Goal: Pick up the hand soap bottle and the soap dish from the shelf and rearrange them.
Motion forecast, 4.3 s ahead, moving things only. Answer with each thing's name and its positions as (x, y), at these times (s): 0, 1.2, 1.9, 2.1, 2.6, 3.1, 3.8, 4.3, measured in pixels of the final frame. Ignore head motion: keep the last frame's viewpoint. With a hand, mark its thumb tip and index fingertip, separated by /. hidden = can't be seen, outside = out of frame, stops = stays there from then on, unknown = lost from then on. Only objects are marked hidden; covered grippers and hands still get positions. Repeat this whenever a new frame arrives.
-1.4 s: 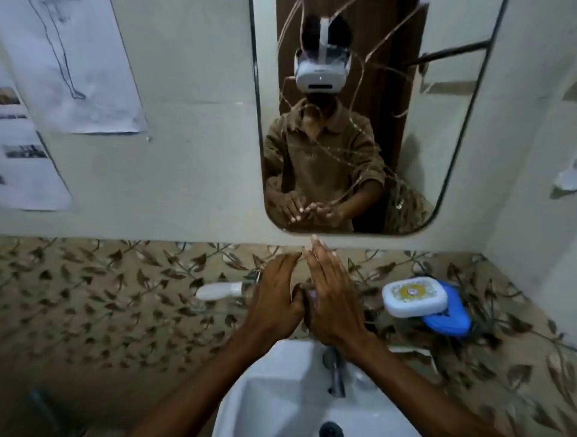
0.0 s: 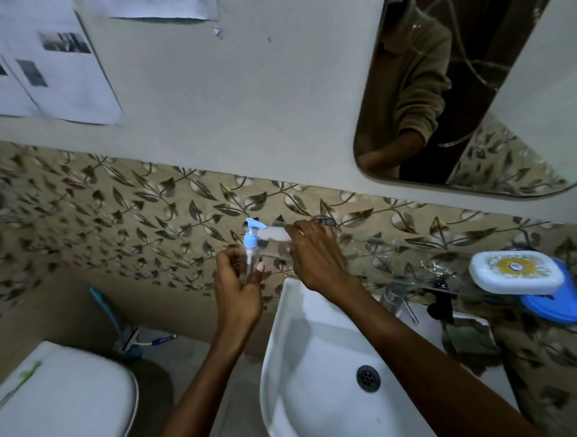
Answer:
small clear soap bottle with blue pump: (250, 254) (327, 305) (338, 299) (336, 299) (336, 300) (334, 298) (358, 298) (358, 298)
small white bottle: (278, 234) (359, 310) (361, 295) (359, 295) (362, 296) (364, 295) (391, 298) hidden
white soap dish lid with gold pattern: (516, 272) (516, 272) (516, 272) (516, 272) (516, 272) (516, 272) (516, 272) (529, 272)
left hand: (256, 265)/(246, 257) (330, 314)/(332, 301) (339, 309)/(339, 293) (340, 310)/(336, 293) (336, 312)/(334, 295) (329, 315)/(323, 287) (440, 299)/(461, 284) (557, 306)/(518, 243)
right hand: (293, 253)/(287, 227) (350, 330)/(353, 319) (363, 313)/(364, 305) (363, 314)/(360, 298) (374, 312)/(365, 301) (377, 322)/(364, 279) (496, 302)/(489, 294) (565, 302)/outside

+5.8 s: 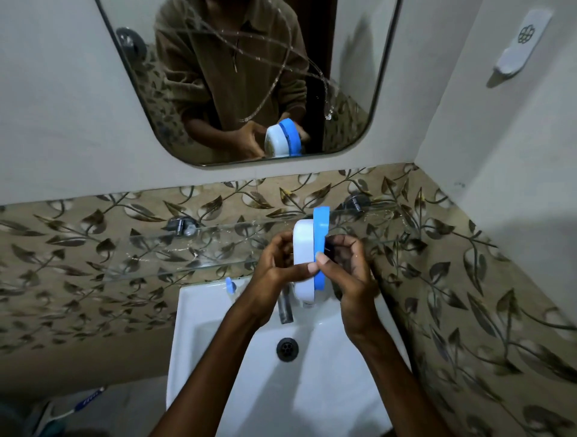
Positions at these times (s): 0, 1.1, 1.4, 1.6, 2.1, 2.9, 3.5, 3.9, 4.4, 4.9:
white soap dish lid with gold pattern: (304, 259) (266, 272) (256, 286) (248, 290) (247, 286) (235, 315) (213, 336) (200, 316) (192, 297) (195, 297)
blue soap dish base: (321, 247) (280, 267) (271, 281) (263, 284) (261, 283) (243, 299) (219, 346) (202, 327) (197, 309) (198, 308)
left hand: (317, 271)/(305, 238) (276, 282)/(267, 254) (268, 289)/(248, 243) (263, 291)/(249, 250) (267, 288)/(238, 239) (215, 299)/(221, 305) (195, 325)/(199, 344) (183, 305)/(186, 316) (191, 309)/(188, 308) (199, 312)/(193, 302)
right hand: (321, 259)/(326, 243) (282, 280)/(284, 244) (270, 289)/(272, 258) (262, 289)/(265, 256) (262, 290)/(259, 257) (241, 314)/(243, 296) (215, 346)/(226, 316) (211, 339)/(205, 298) (210, 311)/(204, 282) (210, 311)/(208, 280)

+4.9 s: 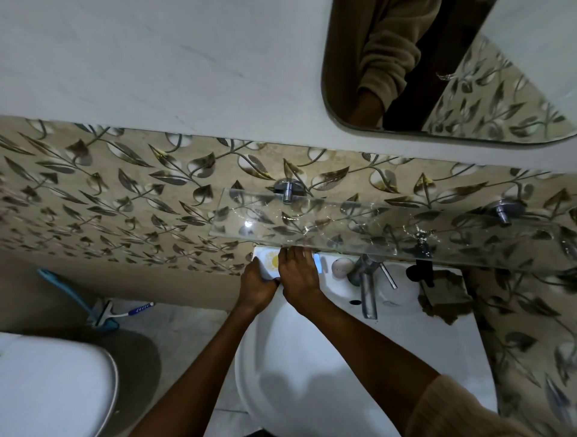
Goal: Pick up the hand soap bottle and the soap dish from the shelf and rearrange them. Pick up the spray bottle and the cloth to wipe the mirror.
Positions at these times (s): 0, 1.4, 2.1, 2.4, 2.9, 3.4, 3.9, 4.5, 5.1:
white spray bottle with black trigger: (403, 284) (403, 284) (403, 284) (409, 291) (431, 329) (487, 339) outside hidden hidden
green and brown cloth: (445, 296) (445, 296) (446, 292) (432, 296) (491, 337) (568, 297) outside outside outside
left hand: (279, 281)/(270, 267) (415, 334)/(418, 311) (427, 297)/(413, 262) (435, 279)/(419, 256) (455, 302)/(447, 294) (531, 288)/(531, 284) outside unknown
right hand: (287, 281)/(290, 250) (454, 332)/(443, 321) (437, 318)/(435, 283) (439, 314)/(427, 295) (485, 308)/(477, 309) (572, 269)/(567, 257) outside outside outside

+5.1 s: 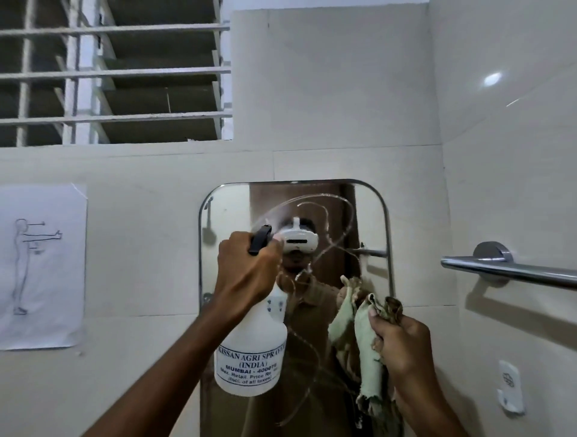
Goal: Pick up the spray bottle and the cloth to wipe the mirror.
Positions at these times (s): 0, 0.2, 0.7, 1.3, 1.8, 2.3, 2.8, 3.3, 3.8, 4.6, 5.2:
white spray bottle with black trigger: (253, 324) (215, 323) (233, 320) (267, 304) (242, 305) (190, 310) (176, 318) (177, 323) (172, 329) (176, 352) (216, 356)
green and brown cloth: (376, 356) (348, 343) (347, 327) (374, 218) (347, 201) (268, 247) (234, 260) (228, 245) (227, 241) (251, 270) (288, 296)
left hand: (276, 239)/(277, 263) (242, 238)/(242, 263) (271, 235)/(267, 256) (291, 224)/(296, 237) (264, 228)/(268, 236) (216, 229)/(225, 242) (199, 236)/(205, 247) (193, 246)/(205, 256) (188, 251)/(200, 263) (202, 272)/(208, 288) (238, 276)/(245, 291)
right hand: (367, 309)/(362, 322) (344, 302)/(341, 309) (348, 287)/(351, 292) (379, 220)/(381, 195) (312, 211)/(341, 176) (250, 273)/(245, 239) (209, 288)/(200, 253) (214, 279)/(202, 248) (221, 268)/(200, 241) (246, 302)/(232, 267) (293, 326)/(273, 295)

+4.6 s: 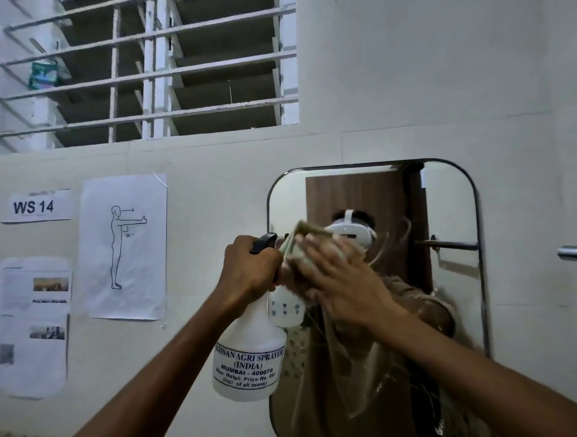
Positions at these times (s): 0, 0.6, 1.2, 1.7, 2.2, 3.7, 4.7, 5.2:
white spray bottle with black trigger: (251, 332) (289, 339) (288, 346) (313, 350) (331, 380) (325, 294) (290, 290) (247, 301)
green and brown cloth: (316, 257) (356, 285) (404, 291) (430, 279) (460, 302) (450, 273) (341, 234) (295, 199)
left hand: (274, 255)/(281, 271) (309, 261)/(318, 276) (310, 268)/(320, 277) (337, 268)/(346, 270) (412, 300)/(392, 308) (354, 207)/(354, 229) (303, 203)/(311, 224) (265, 213)/(273, 230)
right hand: (314, 288)/(299, 252) (364, 316)/(343, 282) (401, 278)/(402, 267) (446, 282)/(451, 258) (451, 317)/(458, 285) (442, 291)/(441, 258) (318, 263)/(306, 227) (272, 225)/(264, 192)

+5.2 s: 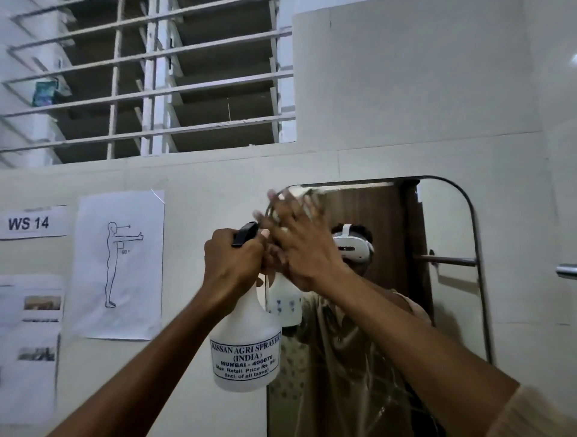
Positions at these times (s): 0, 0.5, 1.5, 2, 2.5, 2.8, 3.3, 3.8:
white spray bottle with black trigger: (245, 322) (235, 335) (236, 402) (254, 412) (302, 425) (315, 417) (294, 436) outside
green and brown cloth: (293, 216) (293, 220) (333, 232) (376, 263) (409, 324) (398, 337) (443, 322) (358, 277)
left hand: (263, 231)/(272, 248) (263, 243)/(266, 265) (267, 302)/(270, 323) (285, 312)/(289, 329) (329, 326)/(334, 334) (343, 322)/(348, 328) (326, 334)/(329, 343) (272, 354)/(278, 372)
right hand: (270, 242)/(263, 209) (273, 244)/(264, 211) (324, 249)/(317, 208) (363, 283)/(352, 245) (394, 347)/(378, 306) (373, 364)/(371, 316) (419, 326)/(447, 294) (343, 292)/(350, 250)

